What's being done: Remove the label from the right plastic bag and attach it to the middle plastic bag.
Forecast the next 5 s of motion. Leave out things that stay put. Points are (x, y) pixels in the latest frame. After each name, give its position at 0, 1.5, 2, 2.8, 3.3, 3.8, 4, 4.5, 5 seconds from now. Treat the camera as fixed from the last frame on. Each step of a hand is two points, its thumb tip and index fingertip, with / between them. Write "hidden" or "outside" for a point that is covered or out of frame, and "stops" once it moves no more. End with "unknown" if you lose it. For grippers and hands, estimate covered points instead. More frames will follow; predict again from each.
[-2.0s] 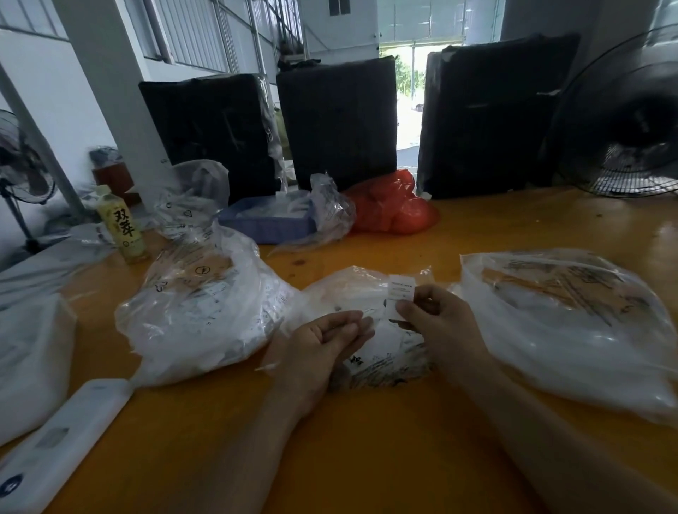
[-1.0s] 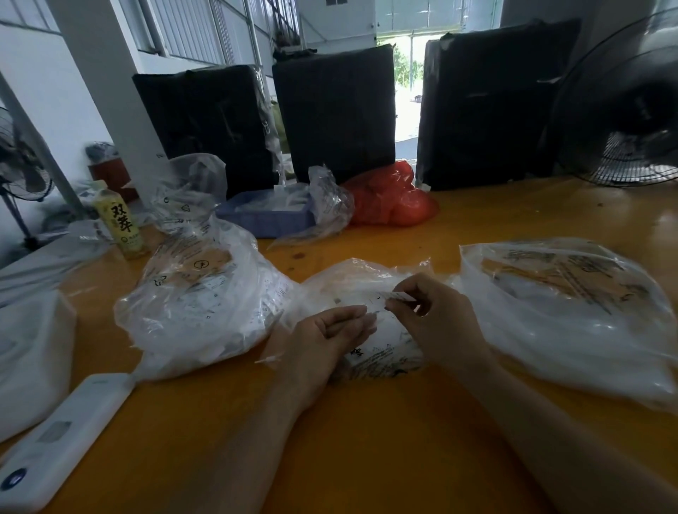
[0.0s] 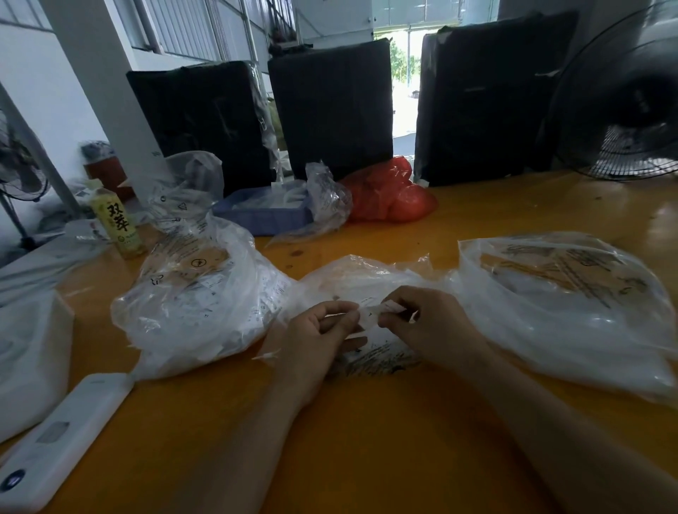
small white printed label: (379, 312) (202, 280) hidden hidden hidden hidden hidden hidden hidden
small clear plastic pouch: (358, 318) (202, 282) hidden hidden hidden hidden hidden hidden hidden
small clear plastic pouch: hidden hidden hidden (362, 311) (337, 331) (338, 320) (339, 319) (334, 317) (342, 315)
left hand: (355, 307)/(356, 301) (182, 286)/(182, 272) (188, 274)/(186, 261) (344, 298)/(357, 302) (338, 314)/(331, 321) (341, 303)/(345, 298) (341, 303)/(341, 298) (335, 306)/(333, 297) (341, 309)/(342, 302)
right hand: (382, 313)/(381, 315) (527, 276)/(520, 286) (521, 268)/(514, 288) (377, 297)/(373, 300) (538, 283)/(534, 299) (407, 275)/(406, 271) (372, 329)/(381, 312) (392, 291)/(398, 281) (389, 293)/(392, 294)

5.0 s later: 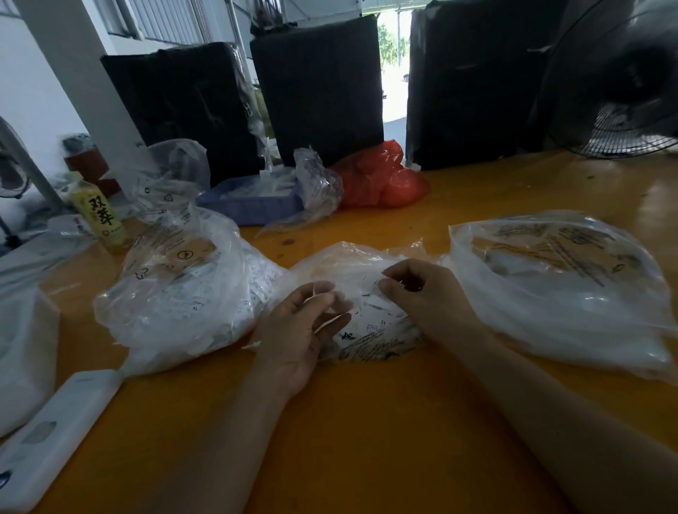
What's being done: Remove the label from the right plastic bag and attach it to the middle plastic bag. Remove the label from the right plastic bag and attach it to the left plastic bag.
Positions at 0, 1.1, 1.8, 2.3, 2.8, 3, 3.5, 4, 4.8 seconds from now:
small clear plastic pouch: (334, 303) (340, 304) (342, 304) (343, 304) (351, 305) (354, 303) (357, 297) (185, 299) (181, 304)
small white printed label: hidden (384, 274) (368, 292) (365, 294) (362, 302) (356, 302) (358, 296) (185, 299) (181, 304)
left hand: (332, 297)/(333, 289) (338, 295)/(336, 286) (337, 292)/(337, 287) (344, 292)/(338, 286) (349, 301)/(345, 293) (345, 298)/(341, 290) (348, 300)/(343, 286) (178, 297)/(179, 284) (343, 278)/(348, 271)
right hand: (381, 279)/(384, 279) (383, 273)/(388, 268) (371, 288)/(372, 286) (374, 287)/(372, 282) (364, 294)/(368, 277) (372, 287)/(374, 284) (371, 284)/(373, 280) (523, 273)/(521, 281) (409, 247)/(406, 251)

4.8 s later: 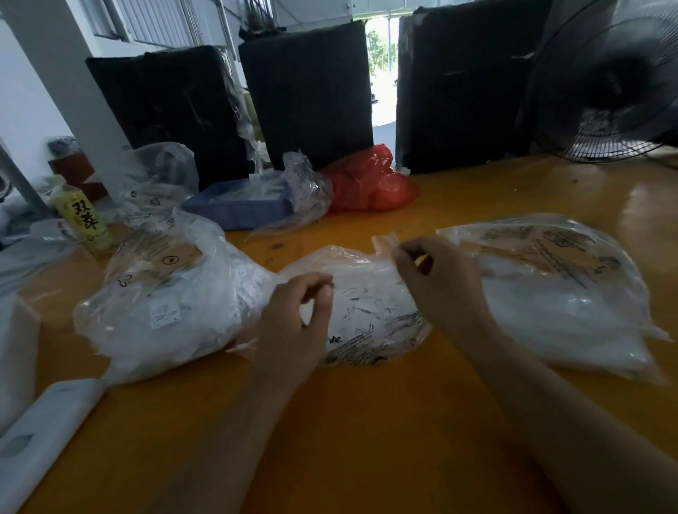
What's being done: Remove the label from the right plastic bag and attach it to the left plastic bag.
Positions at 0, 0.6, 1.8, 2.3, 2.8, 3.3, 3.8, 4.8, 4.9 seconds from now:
small clear plastic pouch: (386, 246) (348, 300) (344, 311) (346, 302) (351, 303) (347, 302) (343, 298) stops
small white printed label: hidden hidden hidden hidden hidden (393, 279) (410, 269) (393, 266) (391, 267)
left hand: (330, 283)/(335, 275) (343, 294)/(340, 280) (339, 300)/(332, 301) (339, 287)/(341, 283) (347, 296)/(343, 289) (338, 294)/(338, 288) stops
right hand: (395, 250)/(392, 255) (352, 274)/(339, 299) (351, 287)/(352, 303) (368, 306)/(372, 298) (375, 292)/(374, 296) (379, 283)/(378, 268) (385, 261)/(393, 262) (386, 268)/(402, 252) (385, 268)/(395, 256)

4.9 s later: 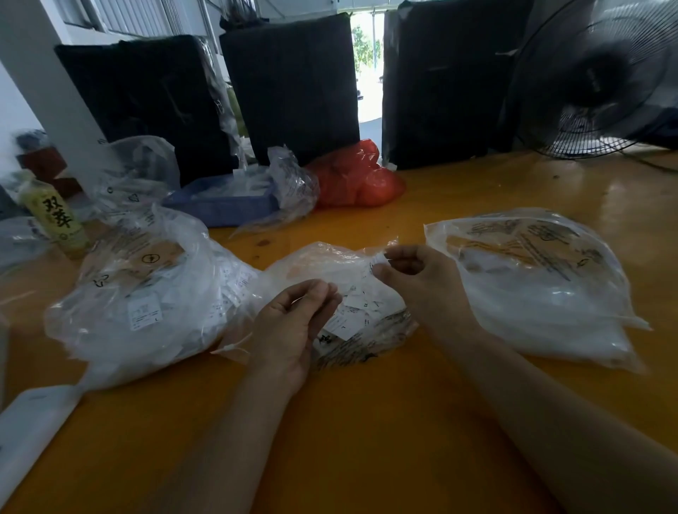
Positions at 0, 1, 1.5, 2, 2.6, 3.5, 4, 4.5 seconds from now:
small clear plastic pouch: (331, 295) (342, 298) (345, 303) (344, 305) (339, 306) (335, 302) (221, 235) hidden
small white printed label: (380, 262) (368, 269) (368, 293) (367, 291) (360, 294) (337, 300) (223, 232) hidden
left hand: (324, 287)/(322, 283) (338, 295)/(336, 286) (343, 296)/(342, 288) (342, 296)/(340, 287) (340, 293)/(337, 284) (332, 287)/(330, 279) (214, 244)/(203, 219) (160, 283)/(153, 308)
right hand: (374, 264)/(384, 251) (366, 269)/(365, 250) (353, 295)/(352, 253) (358, 290)/(357, 247) (345, 293)/(353, 249) (343, 286)/(344, 282) (370, 265)/(368, 262) (365, 276)/(364, 277)

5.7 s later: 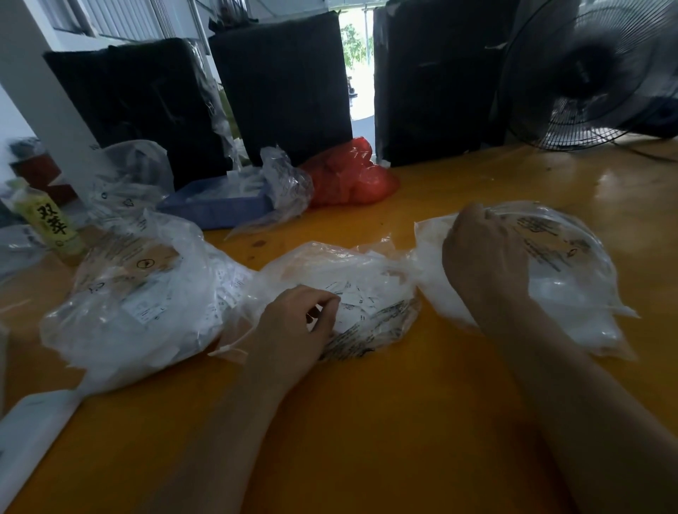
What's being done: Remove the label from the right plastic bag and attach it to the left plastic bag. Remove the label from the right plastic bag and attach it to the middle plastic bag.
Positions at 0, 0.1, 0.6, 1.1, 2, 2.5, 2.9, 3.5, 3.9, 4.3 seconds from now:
small clear plastic pouch: hidden (426, 214) (332, 298) (332, 299) (309, 302) (320, 298) (332, 297) stops
small white printed label: hidden hidden hidden hidden hidden (373, 259) (372, 254) (360, 269) stops
left hand: (333, 297)/(337, 297) (333, 291)/(339, 287) (324, 287)/(332, 283) (321, 289)/(324, 291) (312, 297)/(305, 299) (314, 289)/(320, 286) (335, 294)/(335, 287) (341, 298)/(340, 293) (325, 289)/(331, 290) (322, 292)/(333, 292)
right hand: (469, 226)/(467, 225) (444, 215)/(445, 217) (336, 285)/(338, 267) (339, 280)/(338, 288) (347, 305)/(356, 304) (364, 267)/(364, 263) (358, 260)/(360, 258) (349, 274)/(347, 271) (354, 272)/(349, 271) (354, 276)/(353, 276)

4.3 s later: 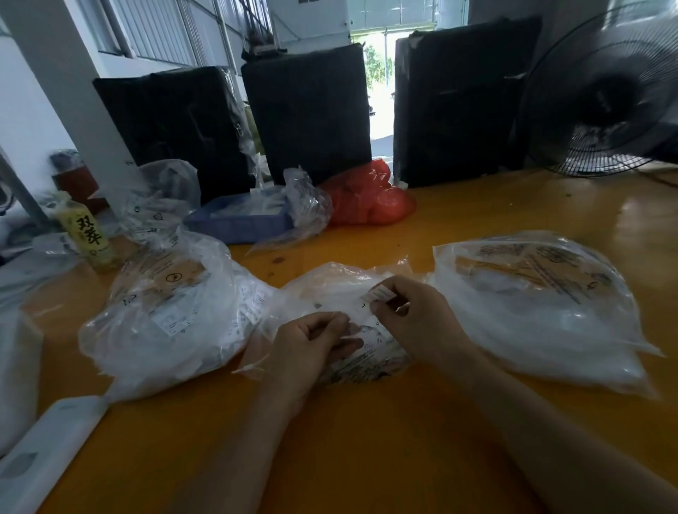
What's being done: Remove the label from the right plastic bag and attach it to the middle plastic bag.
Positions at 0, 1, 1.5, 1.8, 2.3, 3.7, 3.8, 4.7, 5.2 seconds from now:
small clear plastic pouch: (351, 321) (358, 339) (357, 345) (354, 341) (348, 332) hidden hidden hidden hidden
small white printed label: (378, 296) (368, 324) (361, 337) (359, 336) (352, 328) hidden hidden hidden hidden
left hand: (341, 314)/(351, 314) (354, 332)/(349, 330) (351, 328)/(346, 331) (350, 328)/(350, 325) (342, 329)/(341, 309) (316, 284)/(330, 281) (336, 308)/(353, 301) (344, 317)/(354, 317) (342, 319)/(348, 316)
right hand: (372, 299)/(372, 300) (370, 318)/(372, 309) (367, 331)/(366, 326) (356, 337)/(361, 332) (363, 330)/(367, 323) (493, 275)/(492, 279) (483, 276)/(487, 280) (363, 317)/(361, 337) (364, 317)/(362, 322)

